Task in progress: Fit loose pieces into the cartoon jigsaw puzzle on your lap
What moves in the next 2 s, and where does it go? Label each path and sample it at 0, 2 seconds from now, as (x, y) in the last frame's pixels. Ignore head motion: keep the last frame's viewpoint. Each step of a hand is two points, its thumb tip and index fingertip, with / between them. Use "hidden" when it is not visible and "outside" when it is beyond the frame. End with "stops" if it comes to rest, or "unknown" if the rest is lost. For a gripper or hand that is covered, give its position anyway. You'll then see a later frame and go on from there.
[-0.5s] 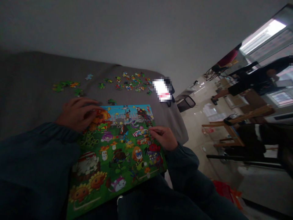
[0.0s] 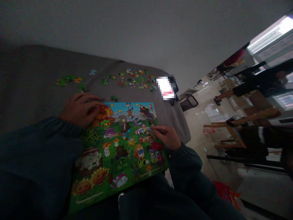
right hand: (153, 131)/(150, 129) (155, 147)/(149, 138)

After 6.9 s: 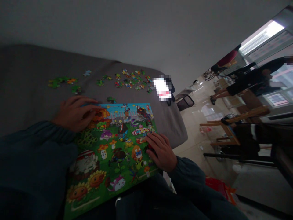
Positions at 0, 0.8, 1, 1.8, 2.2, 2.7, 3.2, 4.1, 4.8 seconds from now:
left hand: (95, 112)/(99, 109) (106, 118)/(105, 111) (106, 118)/(104, 111) (106, 118)/(105, 111) (126, 155)/(136, 144) (126, 150)/(133, 146) (119, 155)/(129, 134) (118, 152)/(127, 134) (116, 145)/(123, 130)
right hand: (148, 150)/(145, 138) (151, 147)/(146, 138) (152, 146)/(146, 138) (149, 148)/(143, 138) (149, 148)/(143, 138) (148, 148)/(143, 138) (151, 151)/(144, 139) (137, 181)/(132, 162) (134, 182)/(130, 160)

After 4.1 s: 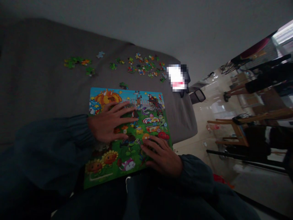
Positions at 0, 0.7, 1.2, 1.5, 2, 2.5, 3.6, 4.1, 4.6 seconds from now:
left hand: (128, 136)/(137, 120) (127, 130)/(134, 116) (124, 137)/(135, 119) (125, 138)/(136, 114) (123, 137)/(134, 115) (124, 137)/(134, 114) (120, 111)/(122, 101) (119, 109)/(122, 100) (104, 89)/(103, 80)
right hand: (145, 165)/(141, 148) (142, 165)/(140, 146) (143, 163)/(140, 145) (143, 164)/(140, 145) (140, 167)/(135, 150) (136, 166)/(131, 148) (105, 186)/(97, 176) (144, 169)/(133, 159) (162, 91)/(159, 84)

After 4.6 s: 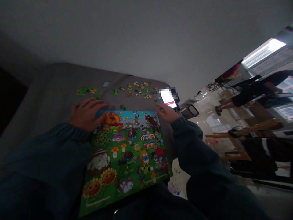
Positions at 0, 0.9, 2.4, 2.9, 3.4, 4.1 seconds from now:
green puzzle piece: hidden (146, 100) (159, 132) (155, 133) (158, 100) (154, 101)
left hand: (109, 111)/(108, 104) (107, 112)/(109, 107) (111, 114)/(111, 109) stops
right hand: (157, 110)/(154, 104) (146, 105)/(143, 104) (161, 135)/(160, 134) (157, 134)/(156, 132) (160, 102)/(159, 100) (157, 99)/(158, 96)

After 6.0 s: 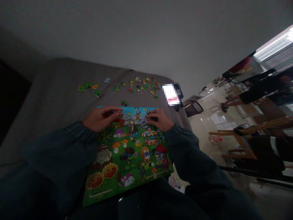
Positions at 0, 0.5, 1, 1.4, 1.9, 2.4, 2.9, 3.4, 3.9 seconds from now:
dark patterned puzzle piece: (146, 119) (145, 115) (127, 122) (135, 117) (136, 112) (137, 112) (133, 91) hidden hidden
reddish puzzle piece: hidden hidden hidden hidden hidden hidden hidden (160, 116) (165, 148)
left hand: (122, 114)/(123, 111) (123, 120)/(127, 115) (122, 119)/(125, 113) (119, 114)/(122, 110) (119, 113)/(122, 110) (118, 112)/(121, 110) (108, 103)/(111, 103) stops
right hand: (147, 123)/(145, 118) (144, 120)/(143, 111) (128, 130)/(123, 120) (135, 119)/(134, 118) (137, 116)/(135, 114) (137, 115)/(136, 111) (129, 94)/(129, 89) (163, 119)/(158, 114) (168, 149)/(163, 145)

